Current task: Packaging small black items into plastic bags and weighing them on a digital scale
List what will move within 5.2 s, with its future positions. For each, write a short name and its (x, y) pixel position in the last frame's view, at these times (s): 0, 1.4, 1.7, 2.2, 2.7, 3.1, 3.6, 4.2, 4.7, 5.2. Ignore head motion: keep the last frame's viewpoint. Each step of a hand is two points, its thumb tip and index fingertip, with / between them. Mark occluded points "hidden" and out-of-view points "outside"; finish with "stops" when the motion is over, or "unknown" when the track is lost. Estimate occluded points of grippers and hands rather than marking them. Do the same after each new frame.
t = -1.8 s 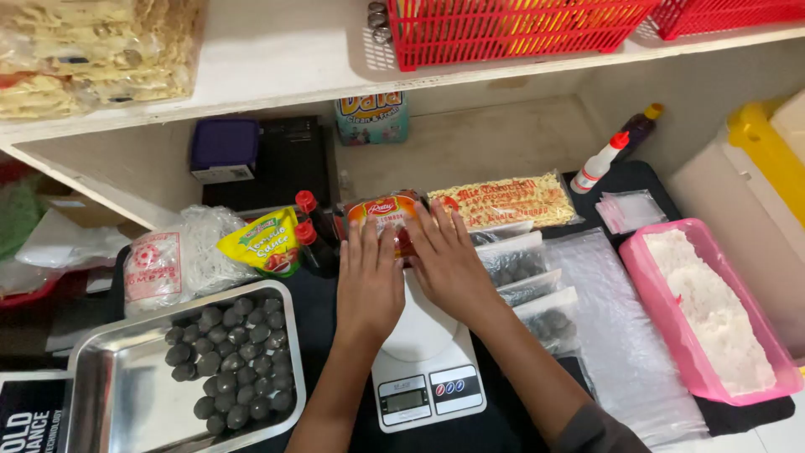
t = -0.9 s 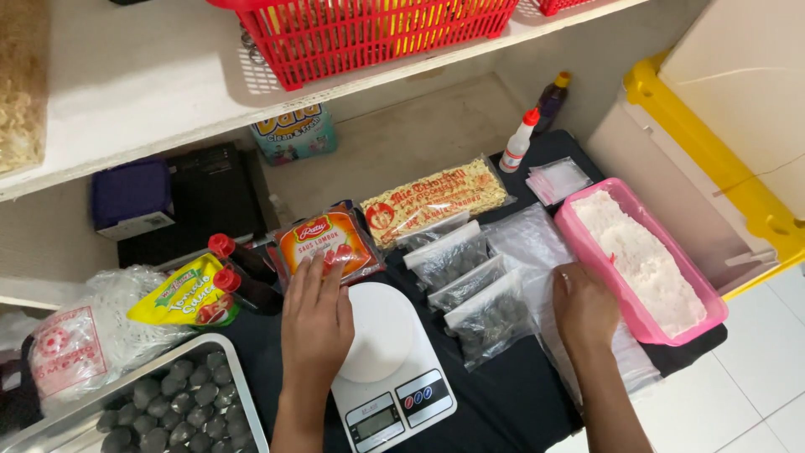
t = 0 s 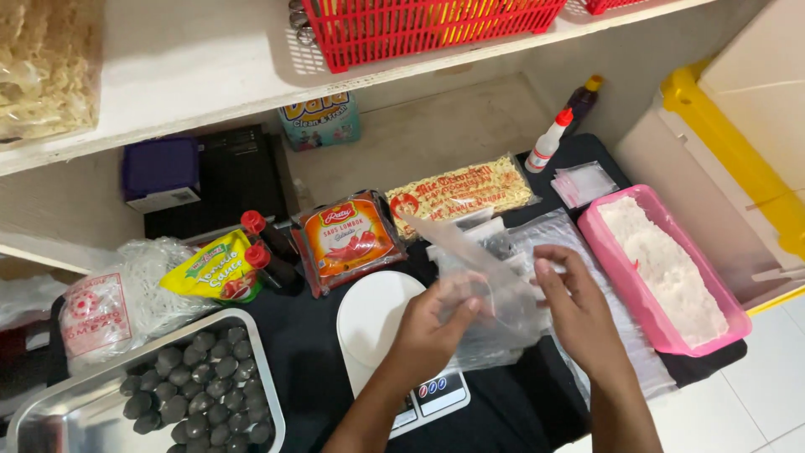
clear empty plastic bag: (484, 283) (344, 272) (339, 264) (329, 261) (320, 254) (335, 236) (340, 266) (341, 277) (328, 271) (327, 264)
left hand: (477, 302)/(487, 283) (357, 335)/(326, 305) (351, 327)/(338, 303) (366, 319)/(368, 317) (340, 284)/(326, 299) (341, 282)/(339, 279) (359, 302)/(362, 302) (346, 301)/(350, 316) (348, 302)/(326, 296) (336, 301)/(337, 325)
right hand: (542, 264)/(534, 254) (417, 308)/(409, 287) (401, 325)/(389, 307) (409, 326)/(402, 286) (393, 271)/(404, 266) (382, 282)/(377, 276) (418, 266)/(413, 278) (416, 280)/(411, 287) (394, 292)/(406, 273) (397, 288)/(413, 305)

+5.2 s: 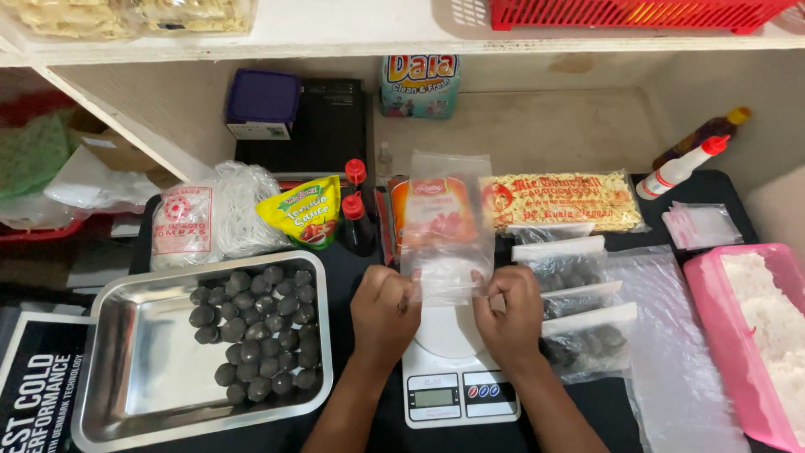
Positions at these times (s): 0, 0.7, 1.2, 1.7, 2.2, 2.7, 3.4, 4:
clear empty plastic bag: (448, 229) (450, 229) (449, 236) (444, 232) (454, 239) (454, 246) (445, 244) (442, 240)
left hand: (413, 271)/(410, 297) (419, 273)/(414, 288) (418, 276)/(408, 254) (410, 280)/(417, 268) (427, 281)/(405, 285) (444, 315)/(415, 259) (421, 305)/(405, 251) (411, 290)/(407, 263)
right hand: (477, 276)/(491, 298) (484, 277)/(484, 287) (489, 274)/(490, 279) (476, 273)/(475, 266) (479, 286)/(485, 288) (495, 293)/(503, 282) (498, 291)/(516, 304) (491, 299)/(489, 285)

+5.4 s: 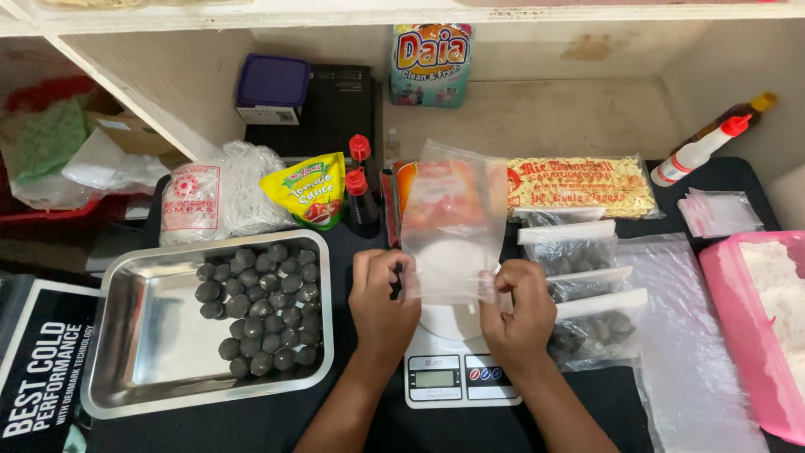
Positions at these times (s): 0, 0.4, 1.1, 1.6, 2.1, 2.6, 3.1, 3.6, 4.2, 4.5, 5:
clear empty plastic bag: (453, 224) (447, 227) (456, 225) (450, 225) (452, 220) (450, 225) (458, 223) (446, 220) (458, 251) (470, 257) (451, 219)
left hand: (406, 261)/(405, 260) (412, 265)/(400, 256) (434, 280)/(417, 238) (417, 267)/(420, 252) (444, 281)/(430, 256) (416, 263)/(400, 262) (421, 270)/(413, 277) (400, 251)/(401, 248) (400, 284)/(409, 298) (430, 307)/(427, 301) (431, 280)/(417, 281)
right hand: (487, 272)/(498, 290) (484, 279)/(498, 282) (486, 272)/(500, 277) (490, 270)/(508, 280) (485, 268)/(511, 295) (496, 274)/(507, 281) (485, 271)/(507, 266) (459, 287)/(452, 279) (485, 300)/(486, 321) (526, 289)/(501, 289) (482, 283)/(487, 274)

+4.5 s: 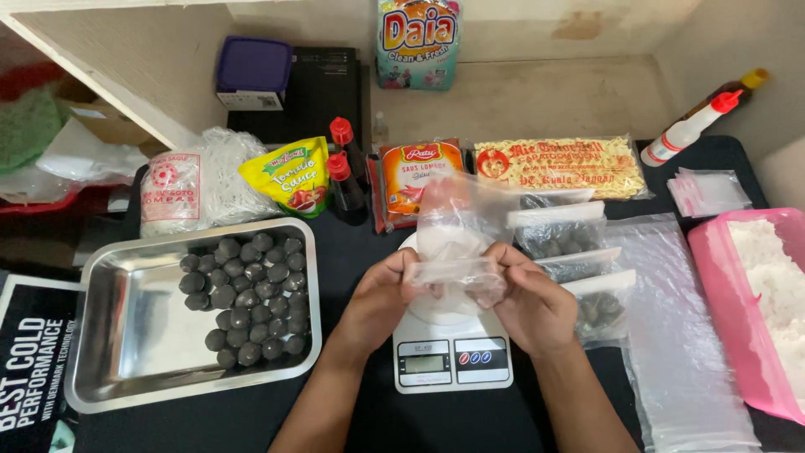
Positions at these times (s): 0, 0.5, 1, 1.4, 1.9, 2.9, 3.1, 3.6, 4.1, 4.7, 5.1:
clear empty plastic bag: (457, 242) (438, 203) (440, 214) (446, 210) (442, 215) (426, 216) (416, 222) (443, 239) (450, 243) (448, 220) (440, 219)
left hand: (417, 293)/(415, 287) (419, 266)/(405, 268) (414, 252)/(416, 222) (421, 258)/(414, 267) (422, 255)/(398, 278) (388, 250)/(372, 240) (403, 267)/(390, 248) (428, 282)/(427, 276) (426, 281)/(419, 293) (434, 276)/(409, 284) (409, 256)/(401, 245)
right hand: (514, 273)/(489, 273) (471, 268)/(475, 259) (475, 262)/(489, 270) (479, 256)/(500, 264) (498, 251)/(514, 267) (437, 282)/(438, 277) (450, 275)/(447, 275) (490, 255)/(477, 270) (493, 276)/(485, 290) (460, 281)/(476, 276) (482, 259)/(491, 250)

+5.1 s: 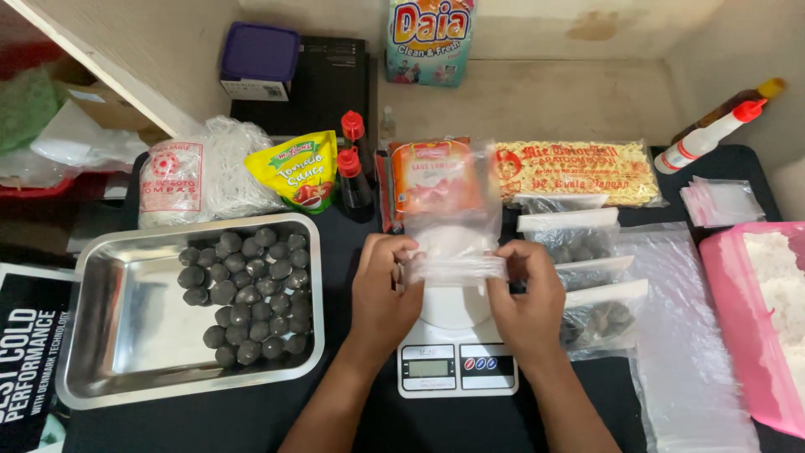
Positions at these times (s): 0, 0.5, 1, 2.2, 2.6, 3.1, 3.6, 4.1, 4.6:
clear empty plastic bag: (453, 220) (449, 219) (456, 223) (442, 246) (461, 248) (471, 245) (449, 232) (457, 224) (446, 229)
left hand: (419, 258)/(412, 246) (421, 251)/(402, 266) (424, 260)/(402, 270) (398, 262)/(407, 254) (402, 263)/(411, 266) (440, 279)/(449, 277) (442, 283)/(418, 288) (440, 272)/(440, 266) (422, 256)/(415, 272)
right hand: (494, 263)/(504, 254) (491, 252)/(508, 276) (491, 257)/(520, 263) (460, 286)/(456, 289) (474, 287)/(465, 296) (507, 267)/(495, 272) (466, 284)/(481, 270) (488, 271)/(512, 278) (492, 266)/(518, 268)

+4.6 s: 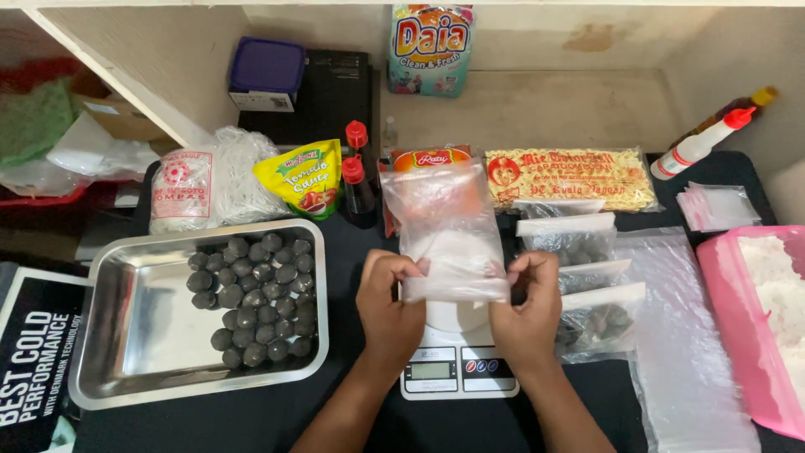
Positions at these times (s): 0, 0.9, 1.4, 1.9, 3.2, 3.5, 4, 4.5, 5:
clear empty plastic bag: (447, 234) (495, 271) (449, 207) (455, 211) (453, 235) (445, 248) (453, 277) (466, 259) (463, 252)
left hand: (423, 260)/(417, 275) (449, 301)/(465, 296) (407, 269)/(396, 253) (412, 267)/(413, 263) (414, 256)/(413, 248) (416, 265)/(423, 260) (413, 271)/(422, 291) (456, 298)/(438, 287) (439, 277)/(443, 256)
right hand: (491, 270)/(516, 272) (593, 242)/(571, 222) (508, 273)/(515, 261) (488, 273)/(494, 269) (463, 282)/(459, 278) (477, 288)/(473, 286) (502, 280)/(491, 290) (481, 294)/(494, 280) (491, 275)/(502, 282)

